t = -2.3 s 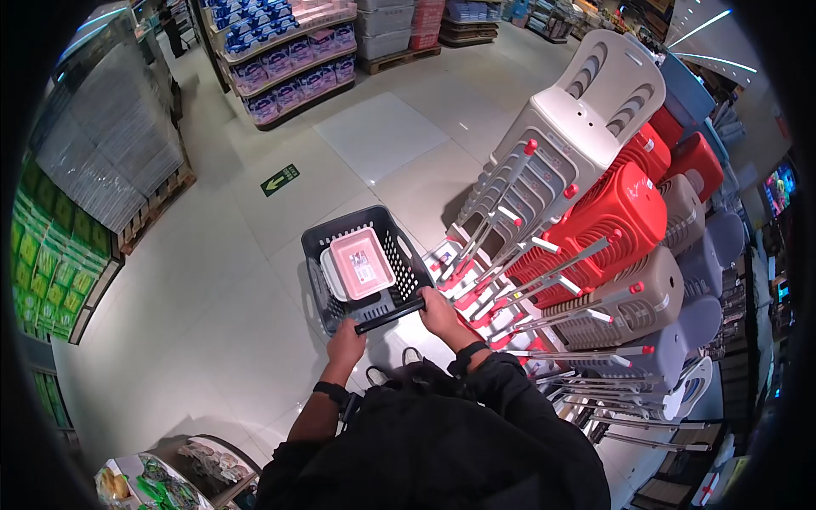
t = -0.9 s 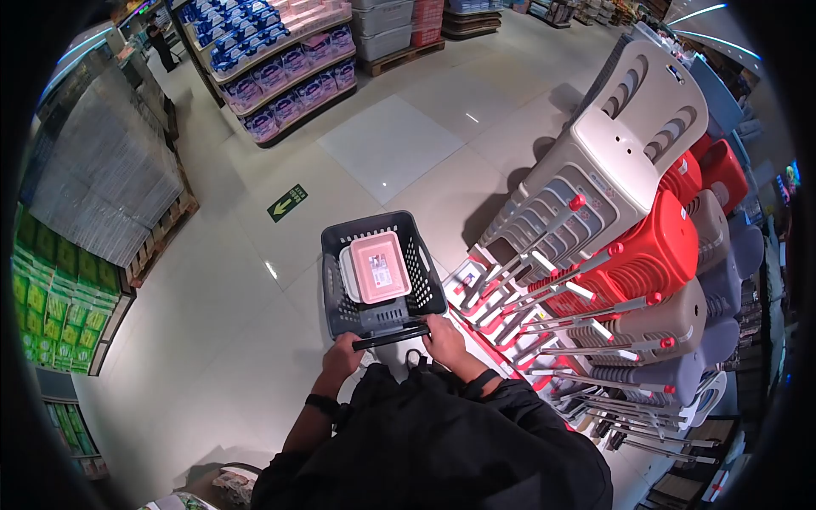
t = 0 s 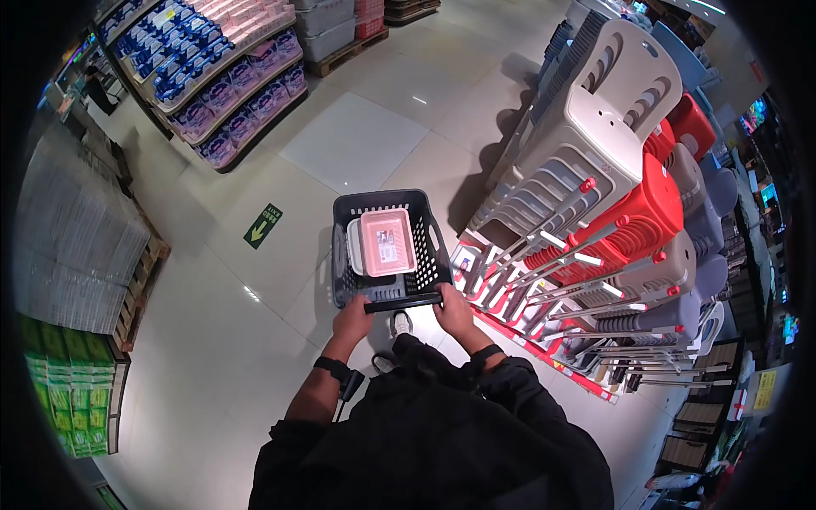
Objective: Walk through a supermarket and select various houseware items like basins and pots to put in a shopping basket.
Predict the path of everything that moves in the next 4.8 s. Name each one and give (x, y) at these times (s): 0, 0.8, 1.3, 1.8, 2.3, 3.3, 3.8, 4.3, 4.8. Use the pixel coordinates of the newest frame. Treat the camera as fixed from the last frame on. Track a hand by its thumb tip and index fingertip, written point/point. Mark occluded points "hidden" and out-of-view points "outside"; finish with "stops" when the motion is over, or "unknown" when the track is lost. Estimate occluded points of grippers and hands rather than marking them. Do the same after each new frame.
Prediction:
black wheeled shopping basket: (389, 250) (400, 200) (406, 181) (416, 167) (433, 149) (455, 116) (462, 102) (472, 94) (477, 89)
left hand: (371, 308)/(365, 300) (352, 248)/(351, 239) (359, 217)/(358, 210) (366, 196)/(366, 190) (383, 177)/(382, 173) (418, 133)/(416, 129) (429, 118)/(427, 114) (440, 103)/(437, 101) (445, 96)/(442, 93)
right hand: (436, 299)/(439, 285) (415, 263)/(418, 249) (415, 240)/(421, 226) (417, 223)/(424, 210) (438, 198)/(445, 187) (464, 149)/(469, 141) (471, 130)/(476, 124) (475, 118)/(480, 113) (480, 109)/(484, 104)

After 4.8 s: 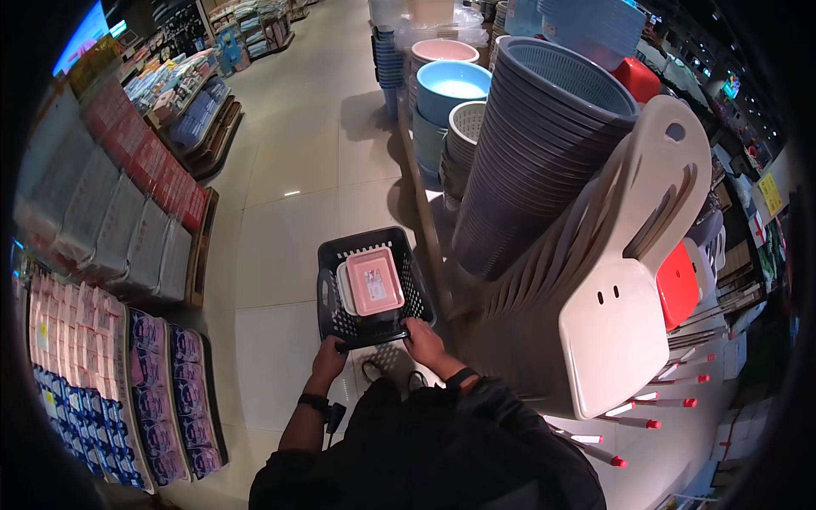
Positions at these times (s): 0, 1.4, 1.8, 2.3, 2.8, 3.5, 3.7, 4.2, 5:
black wheeled shopping basket: (374, 287) (376, 242) (373, 225) (372, 215) (376, 201) (370, 189) (369, 184) (372, 202) (372, 202)
white perforated round bin: (471, 126) (471, 126) (471, 126) (471, 126) (471, 126) (471, 126) (471, 126) (487, 129) (493, 101)
left hand: (347, 346)/(340, 339) (337, 261)/(332, 256) (334, 231)/(331, 228) (336, 214)/(334, 210) (339, 193)/(337, 188) (337, 173)/(333, 171) (352, 145)/(353, 145) (456, 114)/(461, 111) (471, 92)/(479, 83)
right hand: (406, 336)/(405, 321) (391, 252)/(392, 238) (386, 222)/(386, 211) (387, 204)/(387, 192) (387, 182)/(391, 173) (385, 163)/(387, 154) (403, 128)/(407, 122) (505, 140)/(527, 151) (499, 113)/(522, 115)

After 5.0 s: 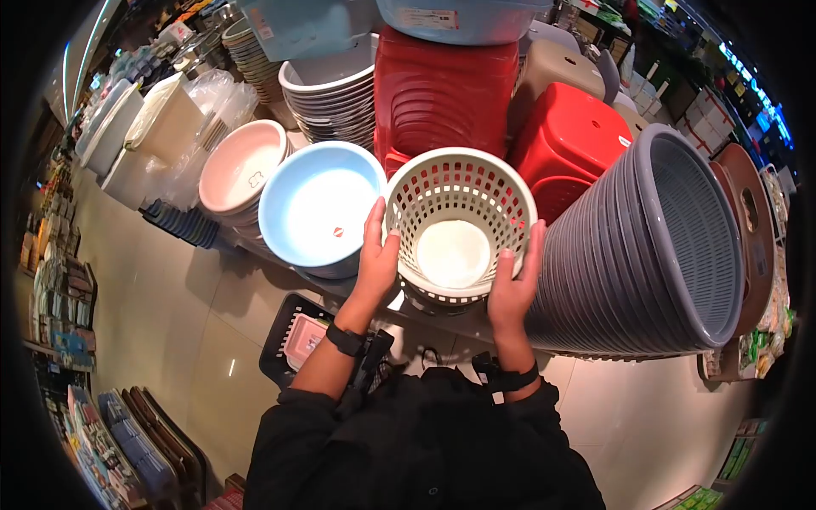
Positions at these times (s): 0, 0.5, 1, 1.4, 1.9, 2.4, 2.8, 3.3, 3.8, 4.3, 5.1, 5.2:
black wheeled shopping basket: (312, 344) (312, 344) (312, 344) (312, 344) (312, 344) (312, 344) (291, 355) (294, 355) (298, 356) (297, 356) (298, 368) (298, 368)
white perforated round bin: (459, 226) (262, 310) (254, 353) (294, 351) (307, 350) (302, 343) (301, 335) (301, 335) (293, 335) (291, 350) (220, 332) (199, 317)
left hand: (394, 229)/(378, 195) (234, 375)/(196, 354) (235, 395)/(214, 382) (281, 385)/(264, 376) (299, 383)/(283, 379) (298, 378)/(282, 380) (303, 397)/(296, 399) (301, 398)/(296, 401) (305, 404)/(300, 408) (303, 404)/(298, 407) (216, 397)/(216, 375) (200, 389)/(195, 364)
right hand: (508, 251)/(534, 222) (336, 281)/(340, 241) (275, 319)/(276, 307) (304, 318)/(304, 313) (316, 319)/(315, 315) (308, 313)/(311, 307) (318, 314)/(323, 304) (316, 319)/(323, 311) (308, 327)/(316, 317) (299, 334)/(308, 321) (247, 310)/(247, 299) (237, 306)/(236, 288)

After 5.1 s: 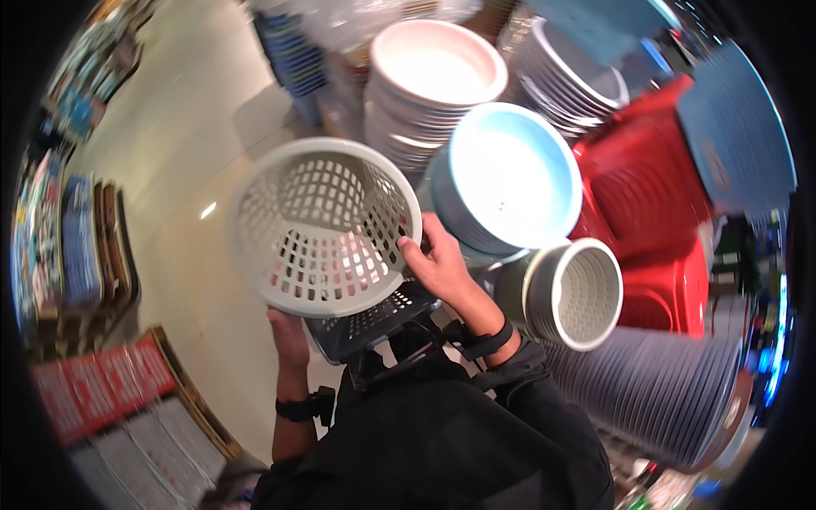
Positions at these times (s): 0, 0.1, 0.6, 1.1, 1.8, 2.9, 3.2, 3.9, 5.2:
black wheeled shopping basket: (370, 319) (370, 319) (370, 319) (370, 319) (390, 298) (320, 212) (315, 200) stops
white perforated round bin: (326, 227) (351, 208) (639, 302) (604, 297) (593, 289) stops
light blue plastic basin: (514, 176) (514, 176) (514, 176) (514, 176) (514, 176) (514, 176) (514, 176) (521, 168) (274, 166)
left hand: (270, 309)/(273, 270) (279, 307)/(274, 255) (592, 318)/(599, 274) (578, 284)/(579, 269) (431, 373)/(419, 337) (331, 276)/(328, 264) (420, 144)/(411, 135) (471, 148)/(456, 122) (235, 200)/(227, 189)
right hand: (405, 236)/(407, 220) (465, 256)/(468, 229) (648, 397)/(679, 383) (618, 355)/(637, 349) (515, 371)/(535, 344) (386, 239)/(383, 201) (592, 169)/(603, 161) (576, 173)/(589, 168) (313, 127)/(328, 118)

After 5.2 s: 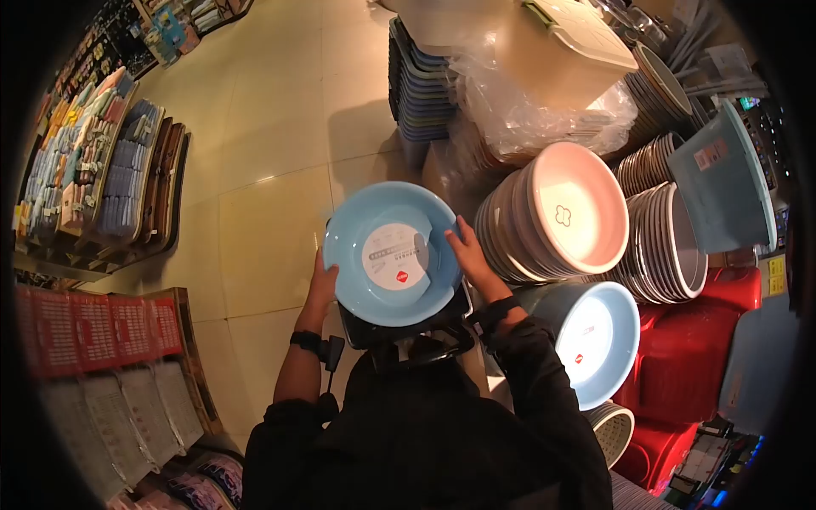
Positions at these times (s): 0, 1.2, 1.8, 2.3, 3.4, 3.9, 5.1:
black wheeled shopping basket: (402, 312) (402, 312) (393, 265) (391, 255) (364, 174) stops
light blue plastic basin: (393, 252) (383, 259) (353, 169) stops
pink basin with flower print: (578, 208) (578, 208) (578, 208) (578, 208) (578, 208) (578, 210) (631, 160)
left hand: (335, 261)/(327, 241) (354, 274)/(341, 271) (398, 359)/(402, 361) (408, 335)/(400, 336) (355, 201)/(349, 213) (538, 176)/(533, 171) (551, 163)/(543, 120)
right hand: (446, 228)/(458, 214) (408, 234)/(419, 218) (470, 354)/(465, 328) (451, 323)/(450, 308) (446, 185)/(455, 160) (621, 238)/(631, 244) (709, 245)/(711, 234)

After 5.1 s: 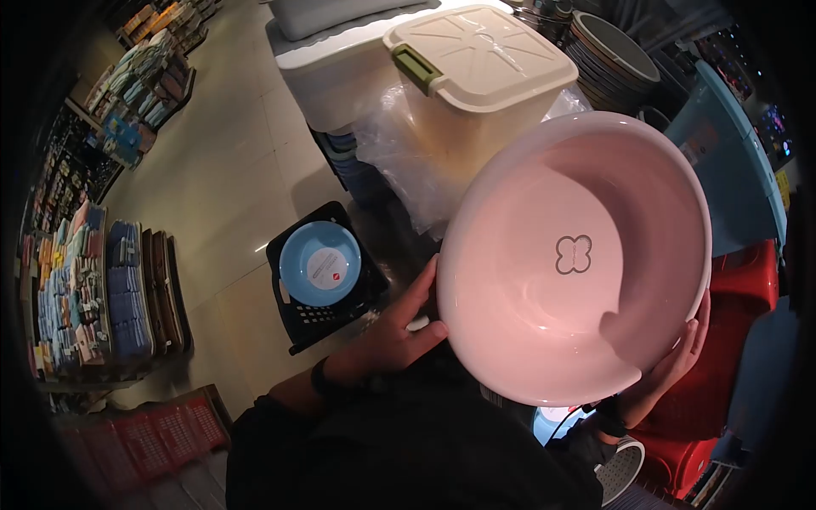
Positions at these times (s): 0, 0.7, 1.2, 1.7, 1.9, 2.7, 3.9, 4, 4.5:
pink basin with flower print: (574, 258) (259, 267) (306, 256) (318, 259) (317, 258) (312, 252) (375, 256) (450, 289) (565, 271)
left hand: (447, 322)/(437, 253) (218, 309)/(211, 287) (267, 284)/(263, 274) (286, 284)/(284, 286) (287, 286)/(284, 287) (285, 281)/(286, 279) (262, 266)/(269, 218) (329, 270)/(343, 221) (496, 252)/(498, 219)
right hand: (695, 318)/(702, 291) (318, 241)/(328, 211) (346, 227)/(345, 218) (355, 232)/(355, 226) (352, 232)/(354, 224) (343, 230)/(353, 218) (510, 356)/(543, 325) (563, 389)/(591, 363) (623, 323)/(633, 311)

